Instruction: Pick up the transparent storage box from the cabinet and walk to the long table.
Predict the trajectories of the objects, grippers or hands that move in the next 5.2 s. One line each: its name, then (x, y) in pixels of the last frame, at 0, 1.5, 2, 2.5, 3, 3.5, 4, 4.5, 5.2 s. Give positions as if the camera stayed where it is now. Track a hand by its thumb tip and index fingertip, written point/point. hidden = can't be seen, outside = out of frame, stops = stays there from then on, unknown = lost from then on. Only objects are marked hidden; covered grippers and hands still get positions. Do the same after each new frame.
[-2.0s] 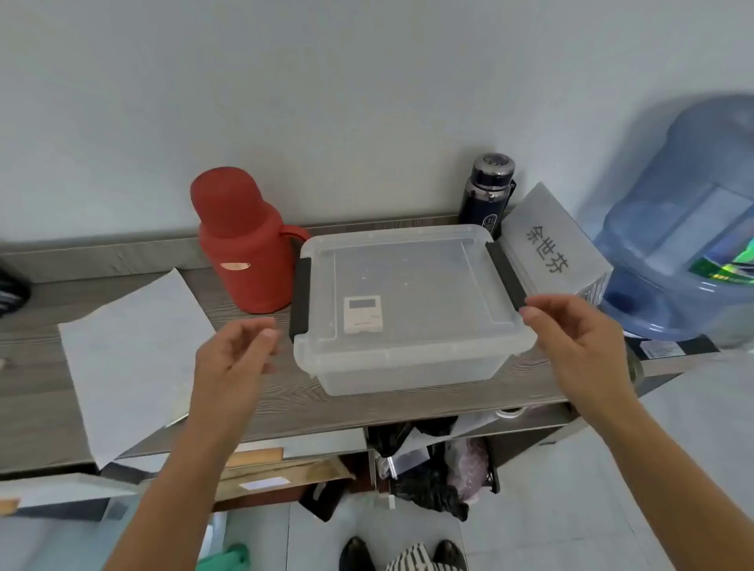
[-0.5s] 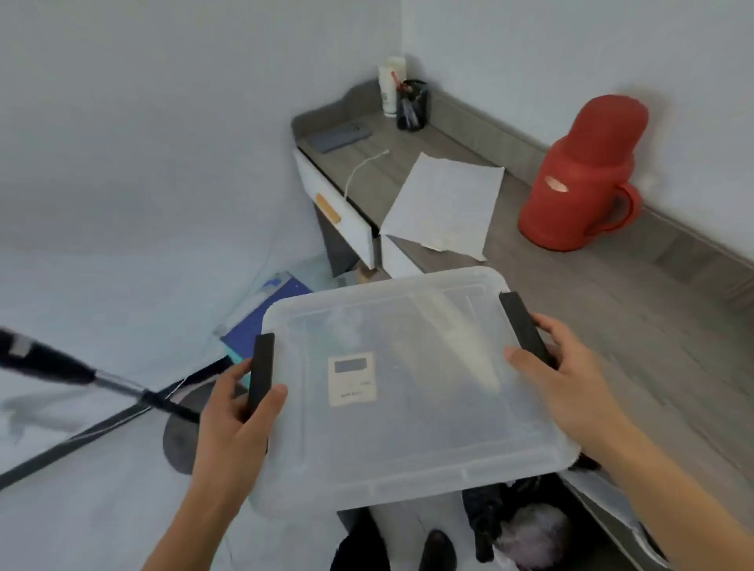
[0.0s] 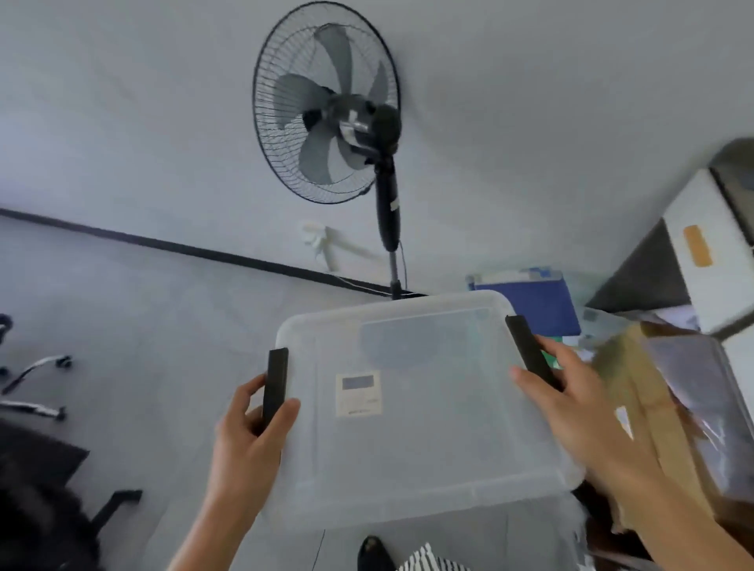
transparent storage box with black latches: (415, 410) outside outside outside outside outside outside outside outside
transparent box lid: (412, 403) outside outside outside outside outside outside outside outside
white digital timer: (358, 393) outside outside outside outside outside outside outside outside
left hand: (296, 400)/(282, 373) outside outside outside outside outside outside outside outside
right hand: (512, 369)/(519, 339) (36, 161)/(40, 153) outside outside outside outside outside outside outside

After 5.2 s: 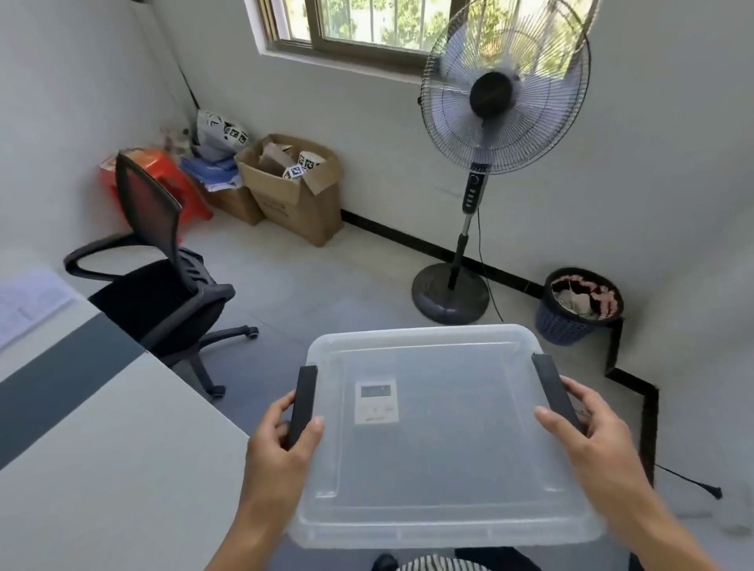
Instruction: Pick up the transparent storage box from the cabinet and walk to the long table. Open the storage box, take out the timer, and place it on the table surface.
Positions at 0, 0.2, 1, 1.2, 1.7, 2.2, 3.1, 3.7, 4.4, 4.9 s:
transparent storage box with black latches: (438, 436) (398, 352) (219, 278) (158, 294) (94, 382) (89, 426) (79, 441) stops
transparent box lid: (436, 429) (396, 348) (218, 282) (156, 297) (107, 398) (103, 444) (20, 449) outside outside outside
white digital timer: (377, 401) (346, 338) (175, 303) (111, 326) (74, 440) (75, 494) (75, 513) (75, 513) (75, 513) (103, 501)
left hand: (320, 419)/(308, 391) (303, 350)/(288, 334) (146, 328)/(140, 328) (81, 351)/(75, 361) (74, 454)/(65, 480) (94, 488)/(95, 510) (15, 558)/(12, 558) (104, 506)/(71, 561) stops
right hand: (536, 409)/(548, 375) (465, 318)/(473, 288) (237, 223)/(226, 212) (168, 233)/(154, 224) (60, 327)/(32, 331) (39, 380)/(2, 400) outside outside (30, 509)/(8, 541) (123, 479)/(84, 518)

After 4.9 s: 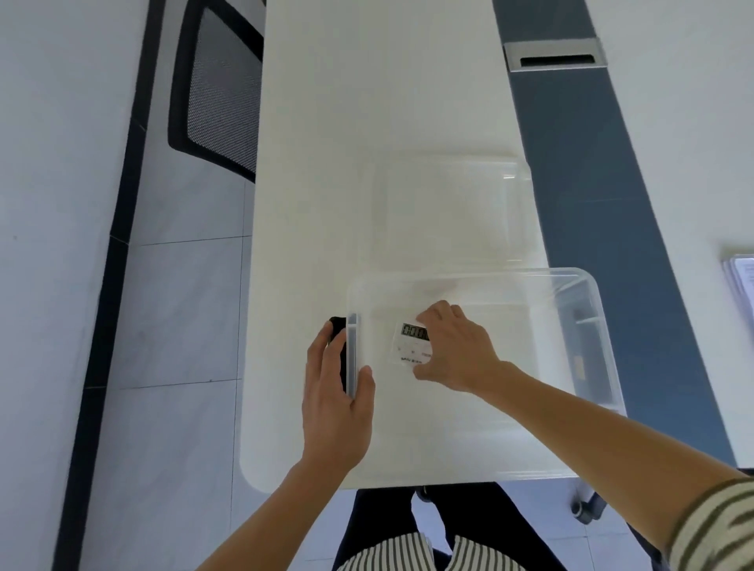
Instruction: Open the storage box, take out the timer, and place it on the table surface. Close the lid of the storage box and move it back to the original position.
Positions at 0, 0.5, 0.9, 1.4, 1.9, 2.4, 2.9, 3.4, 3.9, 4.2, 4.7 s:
transparent box lid: (448, 215) (448, 215) (448, 215) (448, 215) (448, 215) (448, 215) (448, 215) (448, 215) (448, 215) (450, 210) (460, 202)
white digital timer: (415, 343) (575, 379) (612, 387) (628, 384) (717, 405) (727, 273) (666, 223) (663, 222) stops
left hand: (365, 363)/(344, 323) (573, 390)/(550, 348) (617, 394)/(590, 357) (614, 393)/(592, 355) (669, 382)/(688, 371) (585, 289)/(574, 271) (520, 299)/(513, 276) (497, 294)/(489, 270) (372, 341)/(364, 300) (369, 339)/(365, 299) (336, 311)/(348, 297)
right hand: (415, 369)/(420, 321) (607, 409)/(569, 356) (652, 432)/(604, 383) (676, 430)/(622, 353) outside/(739, 336) (730, 288)/outside (659, 217)/(696, 224) (643, 179)/(675, 165) (537, 236)/(550, 243) (550, 227)/(551, 238) (594, 192)/(582, 190)

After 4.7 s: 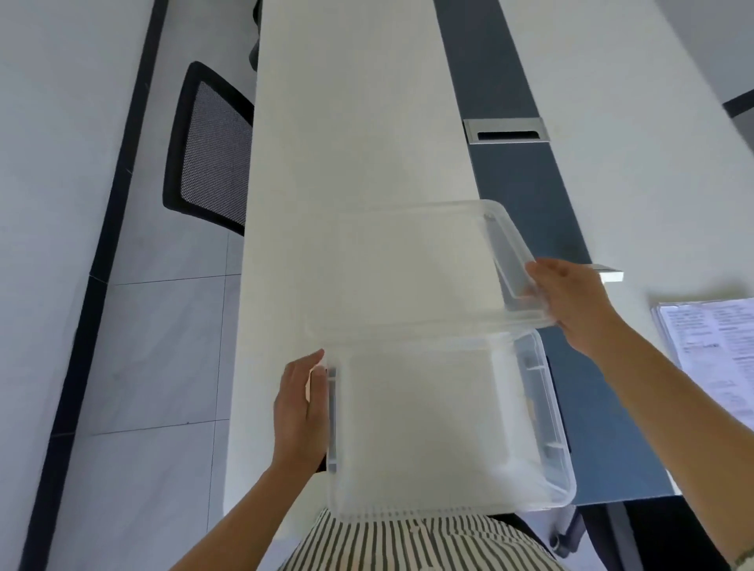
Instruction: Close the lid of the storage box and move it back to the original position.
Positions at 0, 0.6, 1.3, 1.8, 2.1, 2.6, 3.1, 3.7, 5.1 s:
transparent storage box with black latches: (442, 421) (442, 421) (442, 421) (442, 421) (444, 426) (410, 485) outside outside outside
transparent box lid: (424, 268) (452, 428) (442, 412) (442, 412) (441, 413) (407, 470) outside outside outside
left hand: (318, 368)/(328, 354) (341, 445)/(329, 426) (340, 418)/(331, 421) (341, 415)/(332, 427) (345, 415)/(329, 415) (282, 518)/(247, 481) outside outside outside
right hand: (530, 265)/(521, 263) (572, 444)/(567, 430) (547, 418)/(557, 418) (536, 409)/(559, 403) (538, 410)/(565, 395) (516, 453)/(535, 393) outside/(280, 522) outside outside

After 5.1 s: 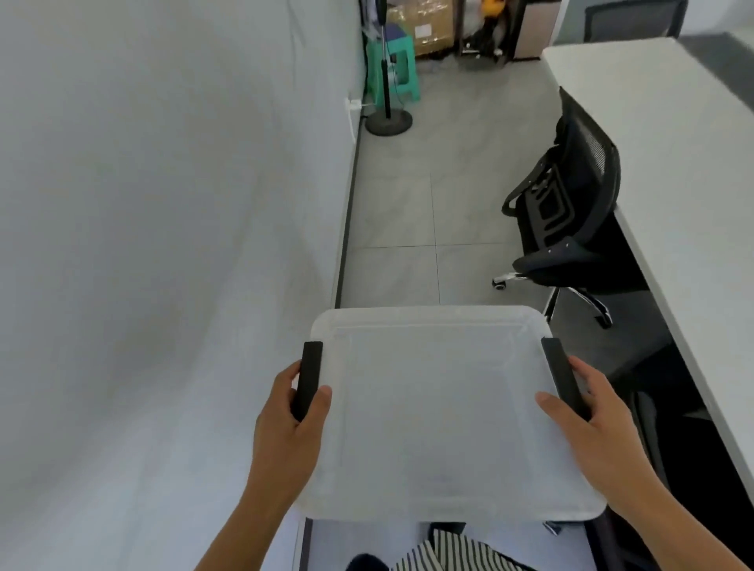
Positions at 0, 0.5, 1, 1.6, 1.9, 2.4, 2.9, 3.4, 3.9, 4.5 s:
transparent storage box with black latches: (442, 412) (402, 203) (431, 102) (438, 29) outside outside outside outside outside outside
transparent box lid: (439, 406) (402, 202) (432, 102) (438, 29) outside outside outside outside outside outside
left hand: (323, 384)/(310, 357) (327, 172)/(321, 164) (381, 73)/(376, 69) (399, 10)/(394, 10) outside outside outside outside outside outside
right hand: (539, 395)/(557, 355) (463, 184)/(483, 165) (480, 86)/(498, 76) (473, 12)/(484, 6) outside outside outside outside outside outside

